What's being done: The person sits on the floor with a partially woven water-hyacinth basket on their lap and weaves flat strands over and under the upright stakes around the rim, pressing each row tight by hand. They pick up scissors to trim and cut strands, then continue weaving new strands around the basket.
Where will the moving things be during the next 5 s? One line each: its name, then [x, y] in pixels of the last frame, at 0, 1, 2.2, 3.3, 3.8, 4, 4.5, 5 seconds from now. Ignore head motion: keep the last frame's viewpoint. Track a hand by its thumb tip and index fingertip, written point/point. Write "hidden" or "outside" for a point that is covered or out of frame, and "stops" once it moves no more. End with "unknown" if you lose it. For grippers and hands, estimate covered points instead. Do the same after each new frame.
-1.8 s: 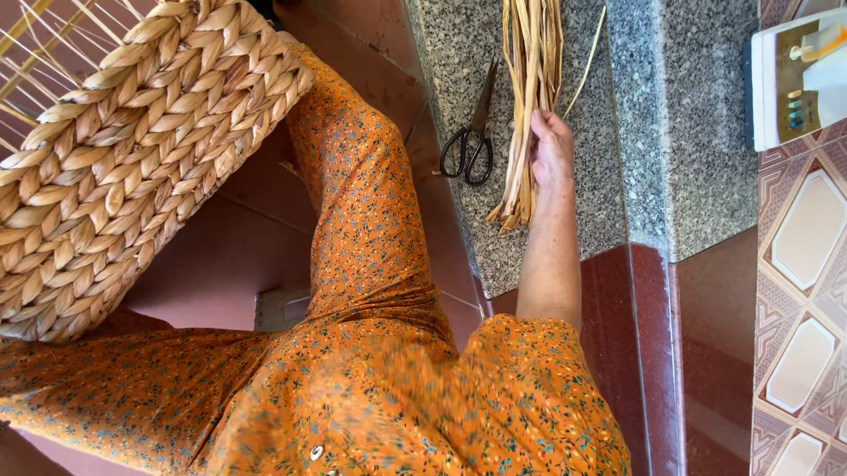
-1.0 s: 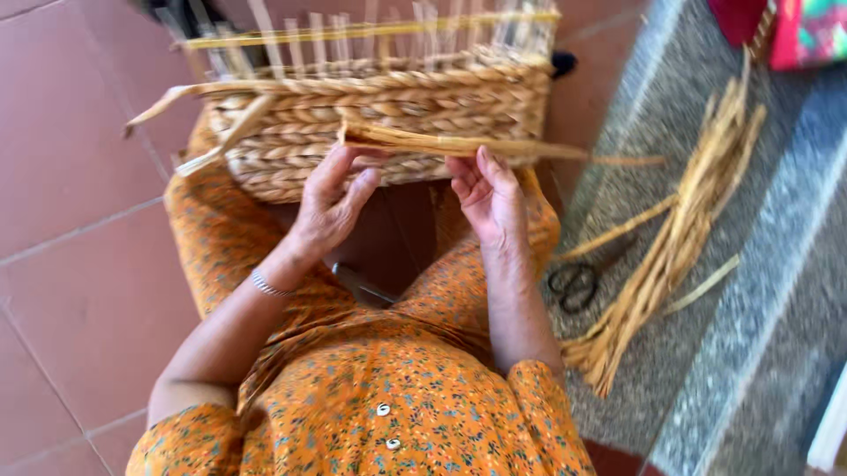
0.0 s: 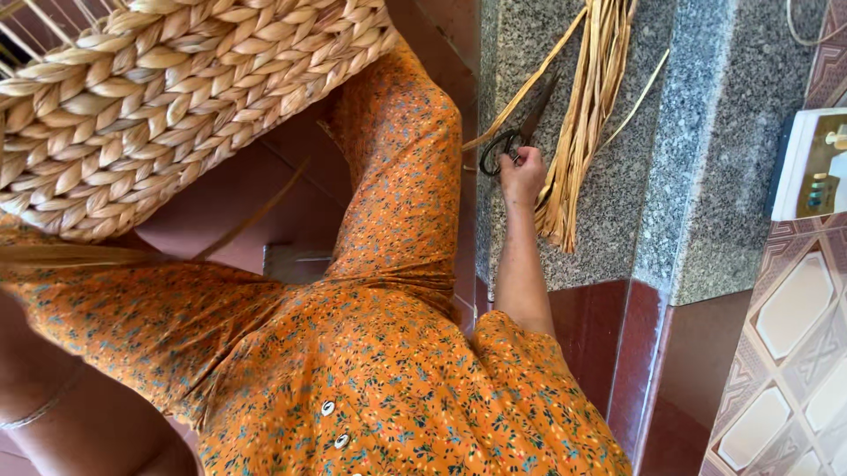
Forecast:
woven water-hyacinth basket: [185, 106] [185, 106] [185, 106] [185, 106] [185, 106] [185, 106] [185, 106] outside
black scissors: [519, 135] [368, 156] [305, 176] [527, 62] [557, 104] [538, 122] [528, 106] [528, 106]
long flat water-hyacinth strand: [200, 124] [266, 164] [281, 189] [120, 215] outside outside outside outside
right hand: [502, 149]/[522, 144] [366, 197]/[364, 134] [302, 221]/[301, 155] [516, 46]/[541, 25] [535, 88]/[554, 70] [502, 48]/[514, 35] [56, 38]/[27, 21] outside

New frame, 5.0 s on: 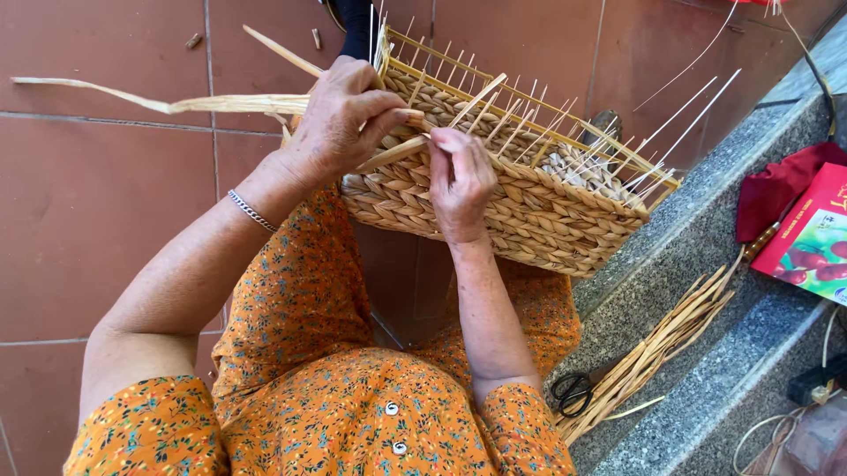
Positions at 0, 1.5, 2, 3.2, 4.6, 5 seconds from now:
woven water-hyacinth basket: [503, 178] [500, 173] [503, 172] [500, 170] [491, 164] [494, 159]
long flat water-hyacinth strand: [218, 103] [211, 112] [213, 118] [208, 143] [384, 0] outside
left hand: [400, 124]/[395, 114] [344, 95]/[362, 80] [412, 96]/[401, 96] [342, 134]/[329, 119] [380, 85]/[394, 76] [375, 72]/[384, 65]
right hand: [431, 140]/[435, 133] [410, 123]/[408, 110] [421, 119]/[420, 104] [401, 93]/[408, 78] [366, 107]/[387, 87] [357, 98]/[381, 99]

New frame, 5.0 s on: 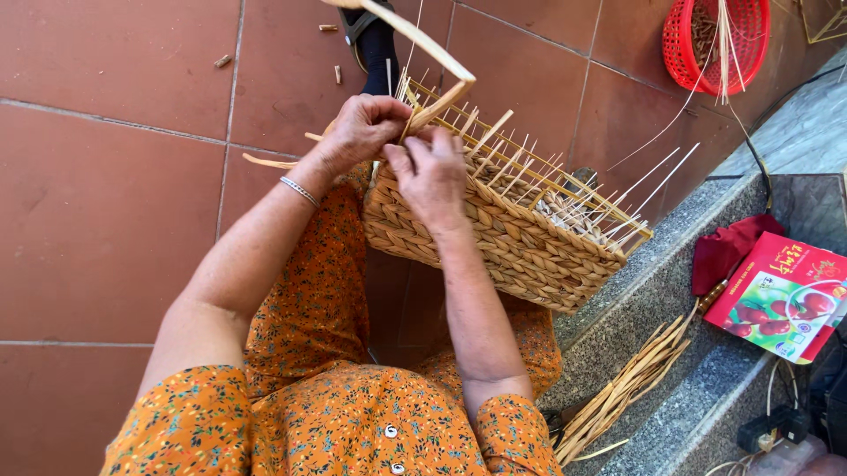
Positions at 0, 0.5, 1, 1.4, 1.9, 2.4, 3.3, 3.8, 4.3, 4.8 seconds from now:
woven water-hyacinth basket: [503, 209] [502, 213] [502, 216] [505, 221] [505, 221] [501, 239] [501, 221] [501, 218] [513, 224] [512, 291]
long flat water-hyacinth strand: [443, 59] [484, 111] [512, 188] [486, 183] [501, 183] [299, 78] [229, 149] [215, 179] [311, 163] [408, 277]
left hand: [405, 122]/[414, 118] [384, 131]/[388, 114] [378, 129]/[376, 125] [385, 124]/[380, 103] [324, 117]/[301, 77] [244, 84]/[236, 81] [373, 163]/[359, 165] [381, 127]/[377, 117] [341, 192]/[346, 183] [398, 303]/[394, 244]
right hand: [392, 145]/[410, 147] [484, 99]/[506, 75] [464, 170]/[466, 158] [464, 170]/[464, 164] [532, 200]/[532, 194] [482, 213]/[492, 197] [409, 148]/[410, 142] [394, 139]/[413, 137] [480, 147]/[501, 153] [630, 335]/[648, 339]

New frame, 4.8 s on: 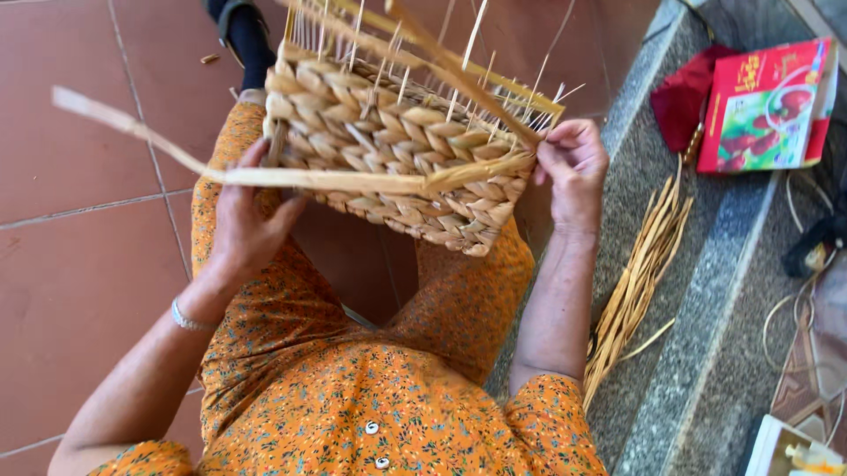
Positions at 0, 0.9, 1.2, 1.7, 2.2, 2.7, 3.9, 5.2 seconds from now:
woven water-hyacinth basket: [404, 145] [426, 219] [431, 210] [443, 219] [441, 219] [431, 212] [450, 218] [451, 216]
long flat water-hyacinth strand: [311, 178] [409, 316] [411, 305] [443, 315] [402, 321] [338, 318] [400, 162] [372, 194]
left hand: [302, 197]/[264, 138] [401, 332]/[406, 319] [509, 246]/[527, 222] [535, 245]/[538, 238] [467, 230]/[488, 203] [506, 282]/[514, 268] [483, 219]/[518, 203] [448, 210]/[460, 199]
right hand: [540, 140]/[555, 134] [547, 234]/[550, 220] [548, 226]/[557, 214] [552, 227]/[558, 218] [539, 232]/[547, 227] [549, 214]/[553, 216] [534, 235]/[536, 216] [522, 223]/[533, 219]

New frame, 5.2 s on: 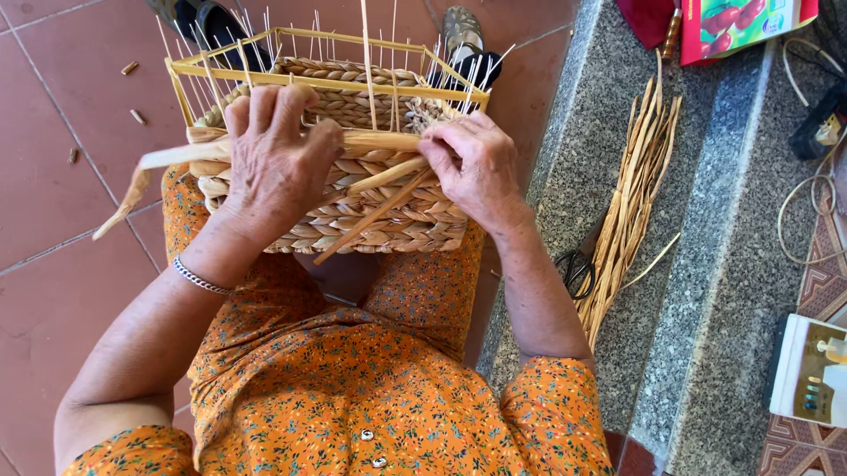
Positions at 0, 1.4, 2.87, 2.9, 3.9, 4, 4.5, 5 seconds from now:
long flat water-hyacinth strand: [225, 148] [238, 192] [282, 253] [283, 252] [250, 239] [246, 219] [239, 132] outside
left hand: [332, 150]/[332, 132] [359, 131]/[370, 111] [345, 138]/[337, 131] [342, 139]/[339, 134] [330, 208]/[336, 173] [318, 186]/[325, 157] [351, 171]/[361, 122] [374, 84]/[374, 63]
right hand: [422, 146]/[433, 139] [417, 143]/[419, 128] [395, 140]/[400, 136] [396, 137]/[404, 136] [394, 128]/[383, 119] [400, 149]/[387, 127] [401, 137]/[398, 121] [407, 129]/[407, 114]

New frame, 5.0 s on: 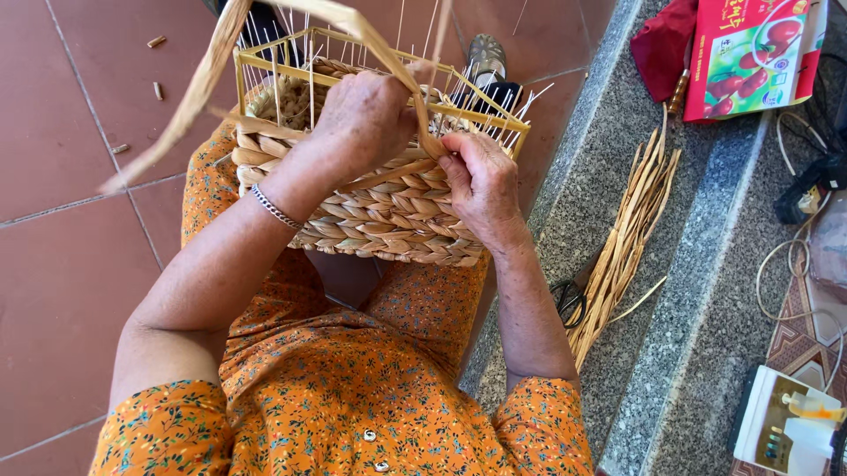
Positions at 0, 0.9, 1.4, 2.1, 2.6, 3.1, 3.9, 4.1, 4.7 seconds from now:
woven water-hyacinth basket: [373, 159] [379, 164] [377, 162] [373, 163] [379, 146] [380, 136] [382, 131] [386, 144] [387, 130]
long flat water-hyacinth strand: [298, 4] [252, 159] [243, 186] [262, 178] [267, 180] [269, 174] [269, 186] [290, 197] [277, 176]
left hand: [417, 108]/[419, 88] [332, 152]/[334, 144] [342, 180]/[340, 161] [366, 186]/[366, 161] [383, 189]/[405, 159] [391, 184]/[413, 150] [382, 136]/[393, 122] [377, 60]/[388, 55] [404, 164]/[422, 170]
right hand: [442, 155]/[445, 141] [422, 152]/[428, 151] [417, 132]/[431, 139] [409, 180]/[406, 158] [410, 187]/[417, 180] [410, 184]/[416, 176] [398, 197]/[413, 198] [403, 203]/[416, 205] [405, 190]/[418, 187]

